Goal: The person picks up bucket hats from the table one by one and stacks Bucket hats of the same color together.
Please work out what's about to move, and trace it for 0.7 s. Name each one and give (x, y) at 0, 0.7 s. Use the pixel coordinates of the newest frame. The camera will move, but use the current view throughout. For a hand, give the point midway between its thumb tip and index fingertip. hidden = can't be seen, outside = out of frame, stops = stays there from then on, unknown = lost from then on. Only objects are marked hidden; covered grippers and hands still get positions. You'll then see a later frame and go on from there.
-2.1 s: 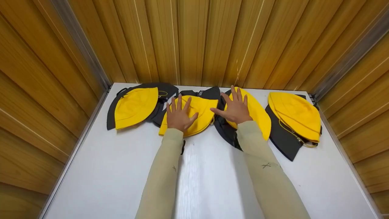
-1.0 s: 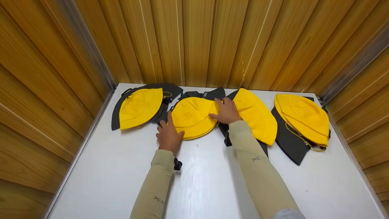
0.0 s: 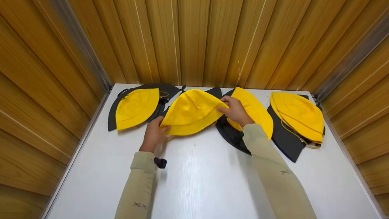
yellow bucket hat: (193, 112) (193, 90)
left hand: (173, 126) (159, 97)
right hand: (221, 108) (230, 94)

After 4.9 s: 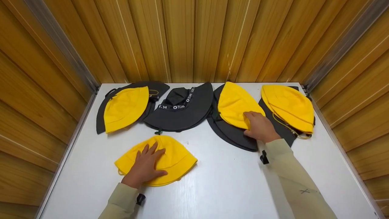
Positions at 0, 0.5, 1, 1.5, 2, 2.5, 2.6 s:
yellow bucket hat: (239, 106) (240, 102) (244, 98) (232, 106) (222, 113) (212, 102) (207, 95)
right hand: (248, 124) (255, 120) (267, 105) (269, 105) (259, 109) (253, 107) (251, 103)

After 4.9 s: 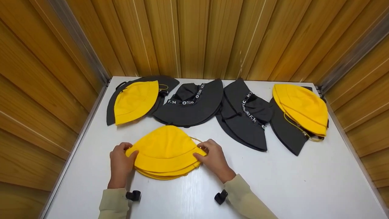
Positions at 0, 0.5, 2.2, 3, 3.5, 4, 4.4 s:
yellow bucket hat: (301, 108) (301, 108) (301, 106) (301, 105) (298, 95) (285, 83) (256, 87)
left hand: (138, 149) (147, 145) unknown
right hand: (198, 153) (201, 149) (324, 124) (325, 117) (316, 107) (312, 98) (295, 101)

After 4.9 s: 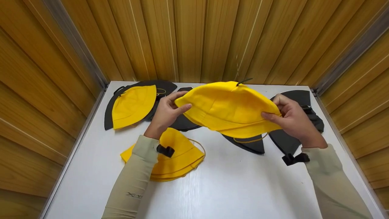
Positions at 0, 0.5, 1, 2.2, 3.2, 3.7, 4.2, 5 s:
yellow bucket hat: (229, 109) (216, 110) (189, 120) (165, 148) (161, 149) stops
yellow bucket hat: (134, 106) (134, 106) (134, 106) (134, 106) (135, 103) (136, 104) (137, 105) (150, 80)
left hand: (194, 100) (180, 106) (159, 116) (136, 148) (130, 121) (117, 117) (130, 116) (138, 91)
right hand: (269, 114) (252, 112) (226, 121) (197, 144) unknown

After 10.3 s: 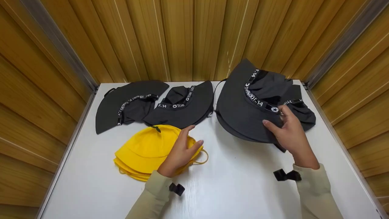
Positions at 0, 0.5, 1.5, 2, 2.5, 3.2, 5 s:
dark gray bucket hat with lettered band: (253, 102) (240, 115) (228, 112) (244, 114) (248, 130) (248, 144) (248, 144)
left hand: (202, 135) (212, 120) (216, 130) (201, 122) (214, 135) (222, 158) (240, 156)
right hand: (270, 119) (269, 132) (270, 120) (288, 115) (288, 128) (287, 142) unknown

